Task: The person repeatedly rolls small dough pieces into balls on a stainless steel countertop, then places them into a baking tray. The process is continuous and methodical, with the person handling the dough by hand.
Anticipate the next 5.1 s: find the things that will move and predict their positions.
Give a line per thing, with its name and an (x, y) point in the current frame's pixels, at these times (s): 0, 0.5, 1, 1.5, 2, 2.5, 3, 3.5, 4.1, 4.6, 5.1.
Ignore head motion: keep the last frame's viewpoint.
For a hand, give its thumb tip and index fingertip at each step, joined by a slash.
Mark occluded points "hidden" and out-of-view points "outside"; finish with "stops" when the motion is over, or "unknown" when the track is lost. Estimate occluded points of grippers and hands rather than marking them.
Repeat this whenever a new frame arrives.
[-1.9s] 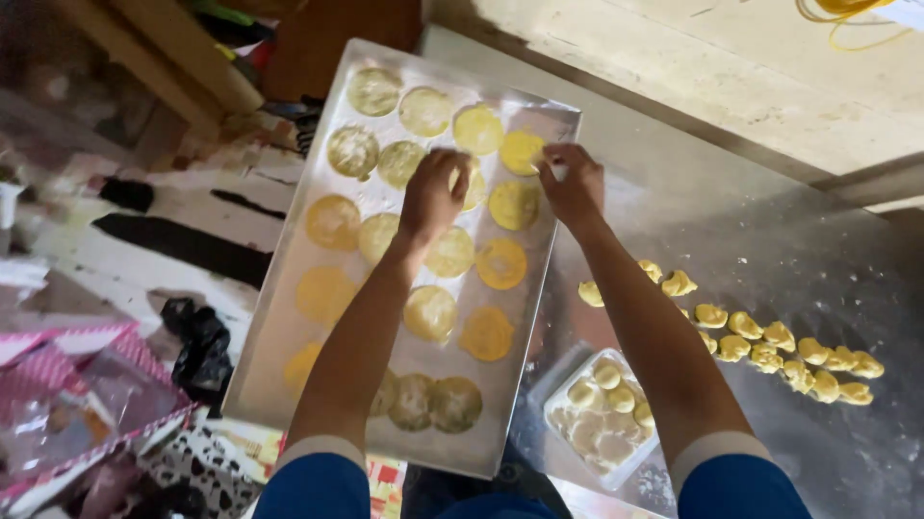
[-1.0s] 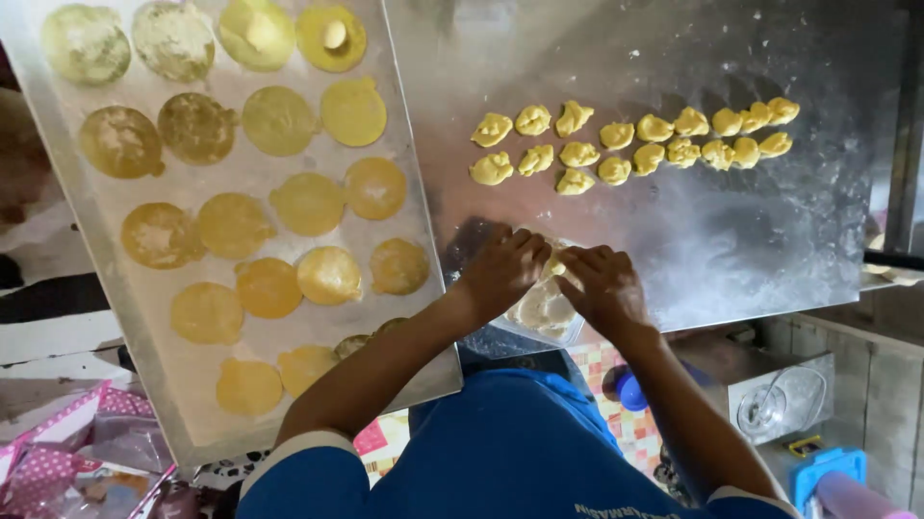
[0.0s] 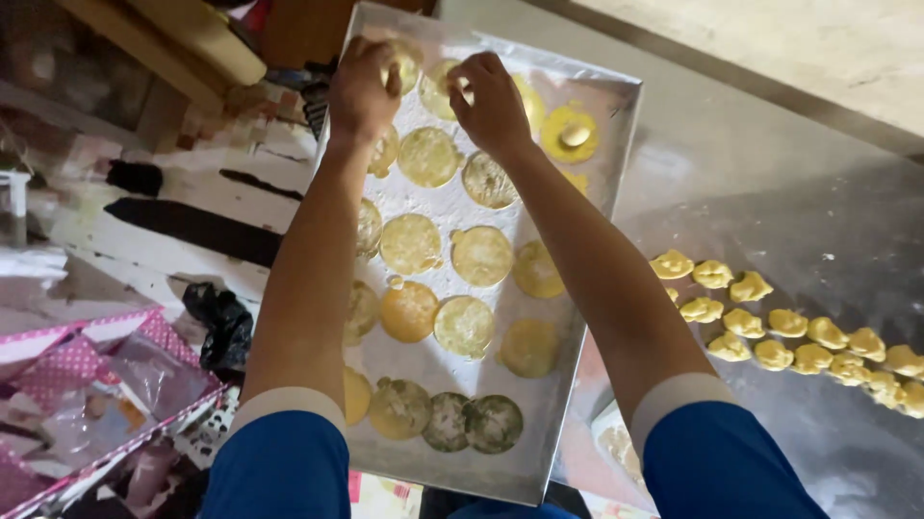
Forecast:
small yellow dough ball: hidden hidden hidden hidden (495, 192) (513, 198) (531, 205) stops
small yellow dough ball: hidden hidden (714, 446) (708, 459) (579, 222) (566, 208) stops
yellow dough piece: (712, 274) (712, 274) (712, 274) (712, 274) (712, 274) (712, 274) (696, 274) (822, 340) outside hidden hidden
yellow dough piece: (749, 287) (749, 287) (749, 287) (749, 287) (749, 287) (749, 287) (749, 287) (788, 325) outside hidden hidden
left hand: (393, 66)/(391, 55) (493, 238)/(488, 238) (636, 438)/(644, 432) (640, 441)/(641, 441) (501, 189)/(500, 185) (541, 223)/(539, 221) (667, 283)/(682, 256) (792, 341)/(793, 327) outside (730, 488)/(746, 456) (761, 500)/(776, 462)
right hand: (456, 91)/(451, 81) (624, 291)/(624, 273) (707, 467)/(711, 451) (696, 460)/(702, 448) (583, 234)/(586, 217) (622, 321)/(636, 328) (786, 332)/(791, 310) (804, 331)/(805, 321) outside outside outside/(904, 514)

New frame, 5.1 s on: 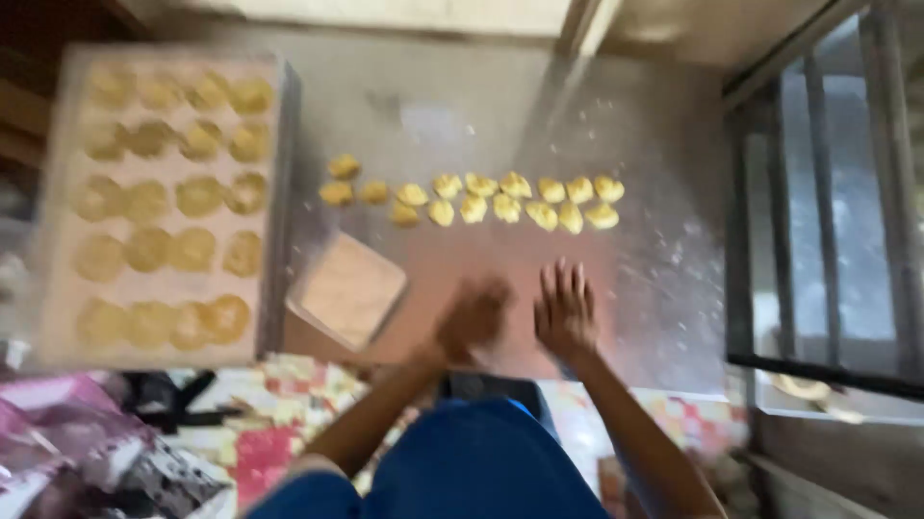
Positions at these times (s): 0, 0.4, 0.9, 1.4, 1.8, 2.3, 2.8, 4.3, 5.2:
left hand: (481, 341)/(482, 305) (477, 322)/(482, 286) (495, 364)/(499, 335) (468, 320)/(473, 294) (448, 330)/(447, 304) (507, 342)/(511, 320) (447, 315)/(445, 296) (483, 351)/(483, 336) (459, 327)/(455, 312)
right hand: (545, 338)/(552, 304) (551, 310)/(560, 281) (523, 356)/(530, 321) (553, 314)/(555, 288) (561, 340)/(562, 309) (517, 331)/(514, 302) (555, 331)/(555, 301) (518, 352)/(512, 330) (539, 330)/(534, 307)

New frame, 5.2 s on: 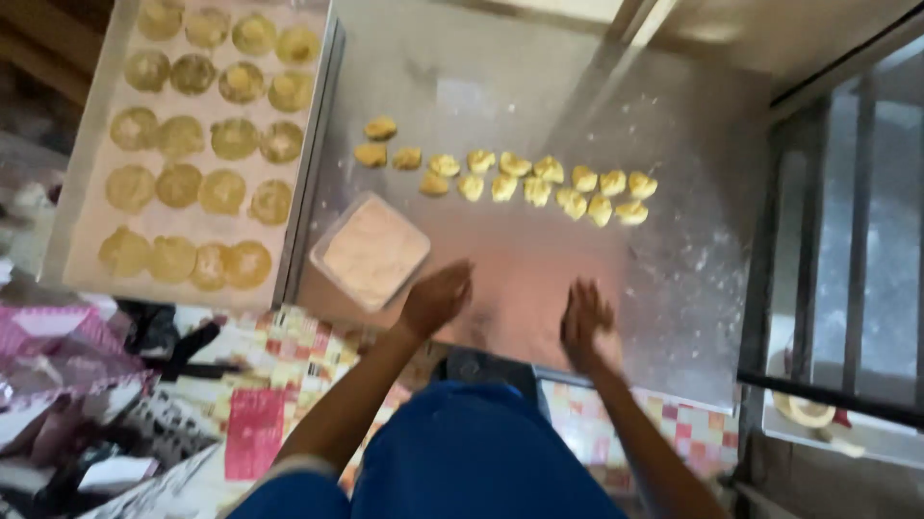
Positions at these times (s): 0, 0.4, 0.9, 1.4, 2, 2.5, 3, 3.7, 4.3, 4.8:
left hand: (481, 297)/(480, 282) (477, 307)/(477, 288) (503, 303)/(509, 285) (481, 294)/(481, 281) (499, 296)/(500, 277) (476, 306)/(478, 297) (501, 296)/(505, 281) (496, 296)/(500, 285) (497, 318)/(500, 303) (486, 300)/(485, 291)
right hand: (560, 311)/(558, 286) (574, 329)/(553, 303) (526, 296)/(530, 274) (560, 303)/(556, 287) (537, 292)/(538, 269) (551, 318)/(543, 299) (522, 289)/(525, 270) (535, 289)/(532, 274) (520, 316)/(520, 291) (549, 299)/(546, 277)

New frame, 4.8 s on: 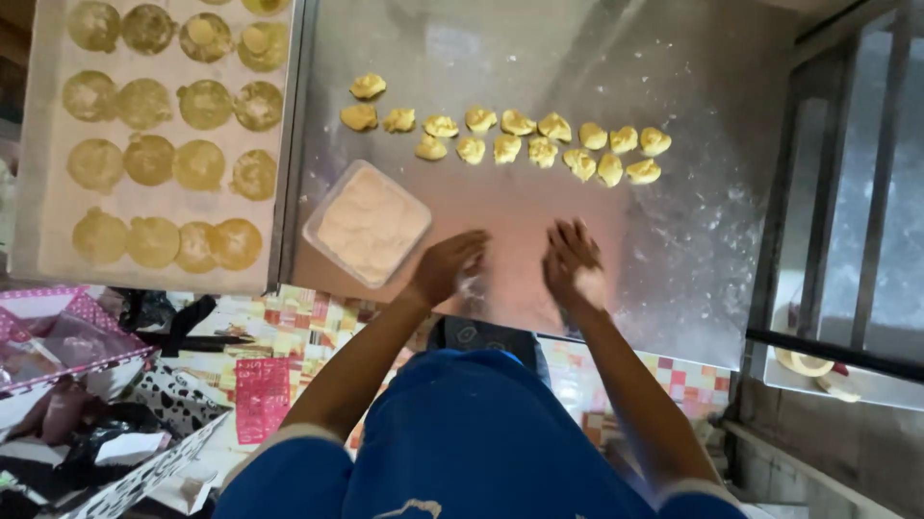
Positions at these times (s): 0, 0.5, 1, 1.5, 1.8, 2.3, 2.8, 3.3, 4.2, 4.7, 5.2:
yellow dough piece: hidden hidden hidden hidden (455, 284) (457, 287) (455, 284) (458, 285) (397, 273) (317, 224) (242, 177)
yellow dough piece: hidden hidden hidden hidden (557, 300) (557, 301) (579, 294) (574, 306) (492, 286) (398, 226) (372, 197)
left hand: (487, 268)/(485, 259) (481, 287)/(485, 273) (486, 275)/(489, 264) (467, 293)/(479, 273) (438, 288)/(439, 281) (456, 304)/(455, 284) (452, 299)/(453, 276) (454, 291)/(453, 273) (391, 287)/(388, 265) (380, 253)/(378, 246) (242, 188)/(242, 181)
right hand: (551, 264)/(548, 242) (530, 285)/(527, 260) (534, 263)/(530, 239) (538, 298)/(536, 273) (681, 327)/(680, 314) (561, 323)/(566, 309) (592, 297)/(582, 285) (595, 304)/(562, 293) (497, 290)/(491, 269) (400, 237)/(392, 220) (362, 207)/(364, 198)

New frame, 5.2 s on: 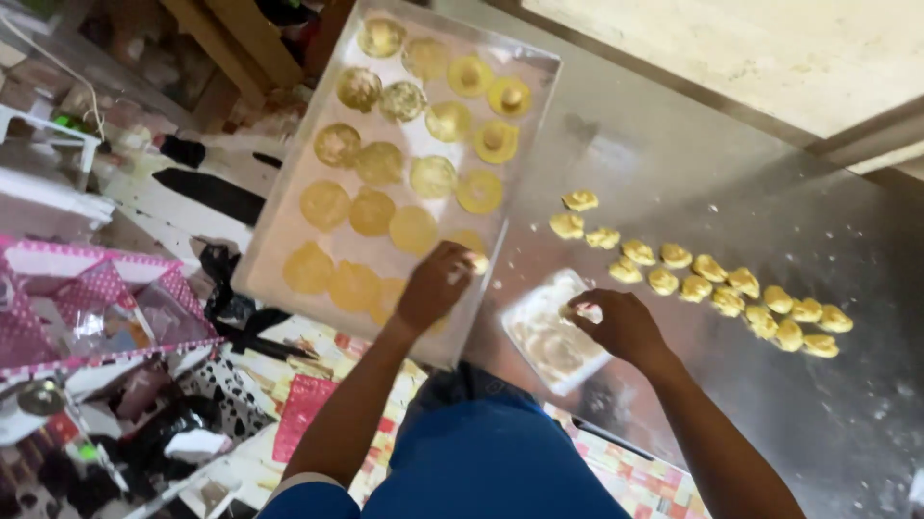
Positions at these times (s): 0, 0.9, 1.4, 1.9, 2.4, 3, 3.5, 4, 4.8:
yellow dough piece: (478, 262) (355, 89) stops
yellow dough piece: (582, 308) (401, 100) stops
yellow dough piece: (579, 200) (579, 200) (578, 206) (657, 227) hidden hidden hidden hidden hidden
yellow dough piece: (834, 320) (834, 320) (827, 313) (836, 315) (768, 455) hidden hidden hidden hidden
left hand: (474, 272)/(475, 265) (392, 111)/(388, 93) (573, 218)/(583, 202) (651, 230)/(658, 224) (661, 431)/(670, 400) (647, 380)/(664, 352) (660, 421)/(686, 389) (625, 380)/(638, 354) (664, 426)/(670, 407)
right hand: (573, 316)/(571, 306) (444, 154)/(443, 126) (802, 323)/(815, 306) (856, 322)/(862, 314) (762, 466)/(789, 451) (762, 418)/(792, 394) (734, 419)/(768, 395) (745, 424)/(763, 395) (711, 430)/(728, 407)

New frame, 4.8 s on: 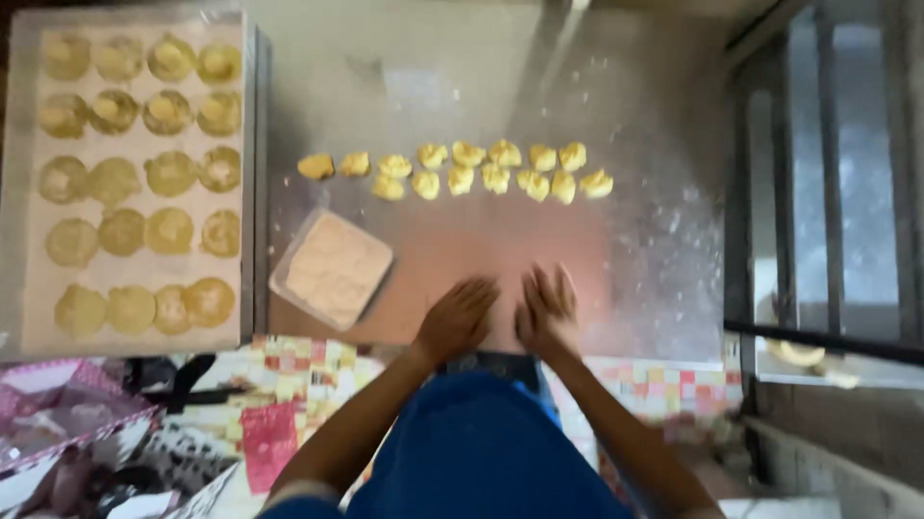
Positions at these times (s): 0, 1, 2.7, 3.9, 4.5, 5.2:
left hand: (483, 321)/(485, 301) (484, 326)/(482, 299) (486, 306)/(490, 288) (456, 288)/(454, 272) (470, 286)/(474, 269) (484, 293)/(486, 280)
right hand: (529, 308)/(533, 280) (532, 318)/(535, 288) (517, 299)/(518, 274) (537, 283)/(534, 262) (521, 270)/(519, 247) (514, 278)/(507, 271)

